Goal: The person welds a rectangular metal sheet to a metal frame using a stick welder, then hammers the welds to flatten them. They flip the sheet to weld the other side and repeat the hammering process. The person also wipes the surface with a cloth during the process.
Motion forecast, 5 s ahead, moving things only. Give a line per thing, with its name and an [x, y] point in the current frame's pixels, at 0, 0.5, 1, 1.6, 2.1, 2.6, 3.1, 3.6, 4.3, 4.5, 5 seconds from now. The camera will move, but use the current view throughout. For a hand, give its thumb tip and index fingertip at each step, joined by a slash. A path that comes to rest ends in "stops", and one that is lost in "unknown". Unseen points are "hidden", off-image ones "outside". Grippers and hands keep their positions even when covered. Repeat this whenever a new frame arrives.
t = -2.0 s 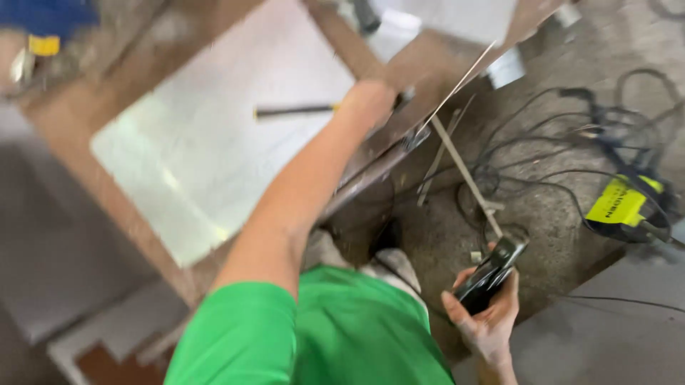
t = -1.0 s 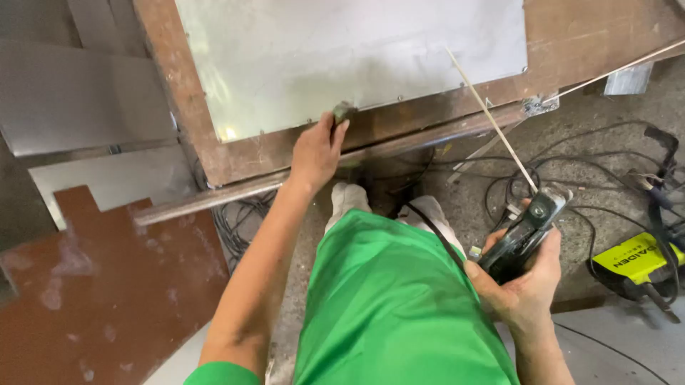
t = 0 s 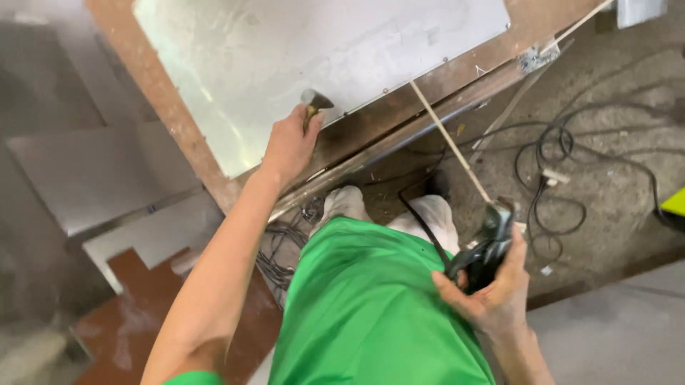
rectangular steel panel: [310, 48] [310, 48] [310, 48] [310, 48] [310, 48] [310, 48] [310, 48] [310, 48] [310, 48] [306, 21] [312, 23]
small hammer with yellow and black handle: [305, 126] [305, 127] [310, 129] [309, 127] [308, 126] [309, 129] [307, 129] [313, 134] [264, 168] [233, 175] [223, 152]
black electrode holder with welding rod: [487, 248] [366, 251] [354, 241] [355, 235] [353, 232] [360, 236] [365, 236] [428, 229] [596, 23] outside outside
left hand: [321, 117]/[309, 119] [327, 121]/[310, 122] [327, 122]/[310, 122] [327, 124]/[309, 123] [325, 125]/[309, 124] [326, 125]/[310, 124] [326, 124]/[309, 123] [330, 125]/[313, 127] [264, 129]/[258, 145] [191, 120]/[201, 142] [181, 94]/[195, 120]
right hand: [438, 273]/[503, 222] [328, 269]/[394, 227] [314, 258]/[376, 218] [316, 257]/[377, 212] [317, 252]/[377, 205] [320, 257]/[381, 214] [326, 256]/[391, 212] [381, 252]/[463, 196] [558, 39]/[562, 47] outside/[519, 3] outside

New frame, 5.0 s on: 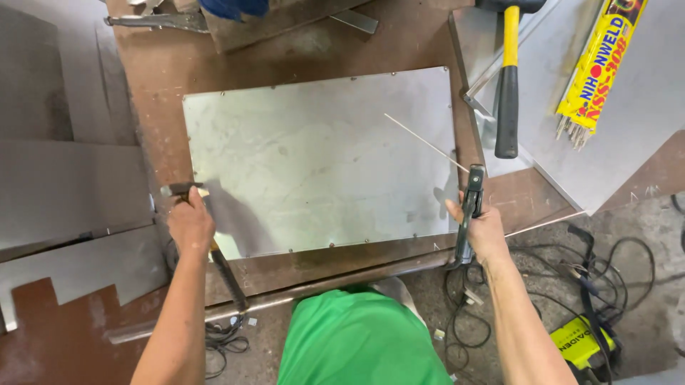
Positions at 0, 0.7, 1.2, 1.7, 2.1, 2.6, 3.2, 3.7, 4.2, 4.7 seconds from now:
rectangular steel panel: [323, 163] [319, 162] [319, 162] [319, 162] [319, 162] [309, 165] [309, 165] [300, 177] [303, 213] [285, 241]
small hammer with yellow and black handle: [212, 244] [234, 210] [219, 237] [221, 236] [220, 245] [201, 244] [208, 248] [218, 288] [257, 355] outside
black electrode holder with welding rod: [470, 209] [481, 213] [461, 214] [474, 221] [471, 213] [474, 214] [474, 215] [469, 215] [523, 302] [463, 277]
left hand: [194, 189]/[195, 207] [210, 164]/[210, 179] [201, 196]/[207, 206] [200, 191]/[201, 206] [191, 204]/[197, 209] [177, 205]/[181, 214] [185, 207]/[192, 216] [183, 255]/[194, 258] [223, 324]/[222, 321] [184, 347]/[169, 346]
right hand: [449, 207]/[452, 206] [461, 210]/[468, 218] [444, 212]/[456, 223] [452, 220]/[460, 209] [453, 212]/[459, 202] [451, 214]/[458, 204] [451, 215]/[456, 216] [448, 218]/[455, 221] [499, 291]/[499, 292] [445, 271]/[444, 270]

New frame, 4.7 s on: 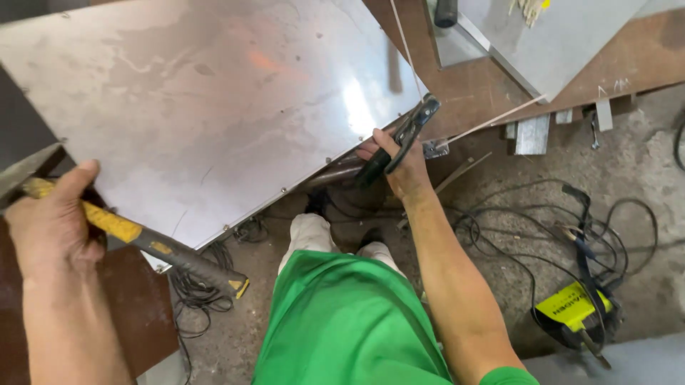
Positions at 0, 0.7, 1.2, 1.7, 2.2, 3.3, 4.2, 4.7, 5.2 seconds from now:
rectangular steel panel: [214, 102] [154, 10] outside outside [223, 64] [212, 103] [231, 100] [204, 118] [186, 154]
small hammer with yellow and black handle: [118, 227] outside outside outside outside [69, 159] [79, 86] [192, 231] [128, 269]
black electrode holder with welding rod: [400, 139] outside outside outside outside [390, 134] [387, 127] [385, 130] [350, 245]
left hand: [82, 162]/[68, 162] [4, 101]/[33, 116] outside/[15, 105] outside/[19, 115] [15, 124]/[29, 138] [58, 113]/[60, 119] [96, 96]/[94, 97] [177, 197]/[177, 201] [128, 222]/[128, 224]
right hand: [380, 131]/[382, 136] outside/[184, 4] outside outside outside [371, 125]/[372, 122] [352, 125]/[366, 122] [359, 136]/[371, 143] [329, 250]/[326, 247]

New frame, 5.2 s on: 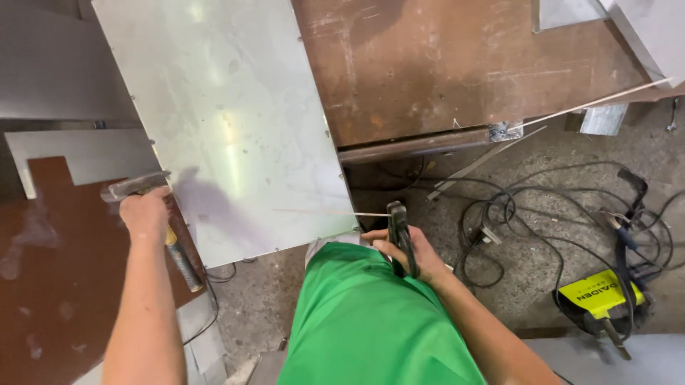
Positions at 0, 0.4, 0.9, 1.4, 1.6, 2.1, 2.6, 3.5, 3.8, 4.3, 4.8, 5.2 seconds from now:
rectangular steel panel: [225, 118] [225, 102] stops
small hammer with yellow and black handle: [168, 235] [268, 187] [484, 211] [602, 275] [563, 248] [361, 163] [271, 137] [278, 137] [276, 139] [285, 129] [283, 134] [282, 137]
black electrode holder with welding rod: [400, 237] [507, 246] [514, 270] [605, 342] [592, 314] [538, 263] [535, 271] [521, 246] [519, 246] [453, 243] [394, 202] [388, 195]
left hand: [166, 187]/[166, 189] [297, 145]/[289, 151] [492, 148]/[492, 163] [511, 234]/[517, 202] [518, 252]/[507, 245] [382, 106]/[377, 117] [294, 112]/[286, 120] [300, 112]/[280, 114] [299, 113]/[280, 116] [305, 108]/[290, 108] [310, 108]/[298, 109] [311, 109]/[296, 112]
right hand: [378, 241]/[373, 236] [480, 231]/[487, 238] [471, 267]/[488, 267] [567, 314]/[579, 325] [535, 297]/[553, 302] [500, 256]/[508, 258] [484, 271]/[526, 278] [472, 247]/[514, 256] [473, 249]/[512, 252] [410, 262]/[454, 249] [355, 234]/[402, 200] [352, 226]/[397, 193]

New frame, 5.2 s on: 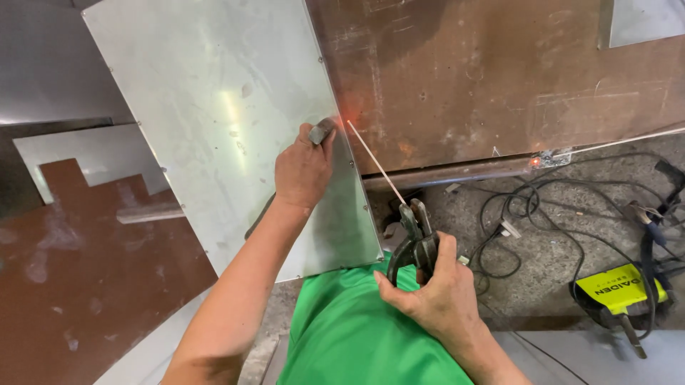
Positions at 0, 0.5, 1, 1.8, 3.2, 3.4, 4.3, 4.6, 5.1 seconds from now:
rectangular steel panel: [236, 118] [236, 118] [236, 118] [236, 118] [236, 118] [236, 118] [236, 118] [236, 118] [253, 153]
small hammer with yellow and black handle: [302, 166] [300, 170] [301, 169] [295, 169] [256, 342] [264, 334] [438, 100] [439, 109] [439, 109]
black electrode holder with welding rod: [421, 242] [413, 230] [413, 227] [454, 258] [417, 368] [451, 338] [509, 65] [513, 86] [515, 97]
left hand: [332, 133]/[316, 137] [333, 133]/[320, 132] [332, 134]/[315, 137] [333, 132]/[311, 131] [290, 322]/[282, 311] [284, 327]/[279, 315] [444, 107]/[433, 88] [364, 287]/[364, 277] [267, 310]/[268, 293]
right hand: [381, 276]/[431, 239] [372, 265]/[421, 227] [374, 265]/[415, 225] [406, 286]/[453, 263] [379, 362]/[418, 364] [429, 345]/[481, 322] [495, 93]/[508, 56] [497, 111]/[527, 64] [451, 247]/[448, 248]

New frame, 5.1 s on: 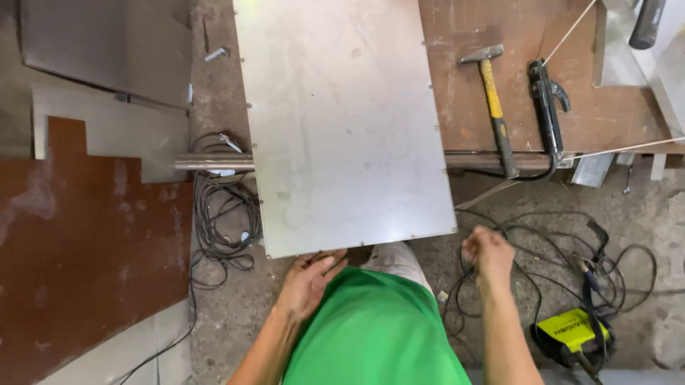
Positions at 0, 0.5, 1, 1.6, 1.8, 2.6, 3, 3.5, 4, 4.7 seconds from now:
rectangular steel panel: [342, 112] [342, 61] [297, 50] [289, 42] [310, 52] [394, 23] [387, 31] [353, 71] [349, 101] [341, 113]
left hand: [328, 261]/[328, 246] [269, 171]/[287, 204] [228, 161]/[259, 159] [236, 155]/[259, 166] [257, 163]/[276, 170] [261, 151]/[308, 143] [260, 160]/[306, 153] [280, 205]/[315, 209] [272, 221]/[316, 232] [269, 231]/[311, 239]
right hand: [483, 230]/[479, 232] [436, 200]/[433, 193] [425, 193]/[453, 130] [458, 178]/[445, 125] [491, 158]/[438, 151] [497, 128]/[452, 105] [494, 129]/[449, 111] [445, 170]/[426, 161] [422, 205]/[414, 209] [448, 211]/[431, 203]

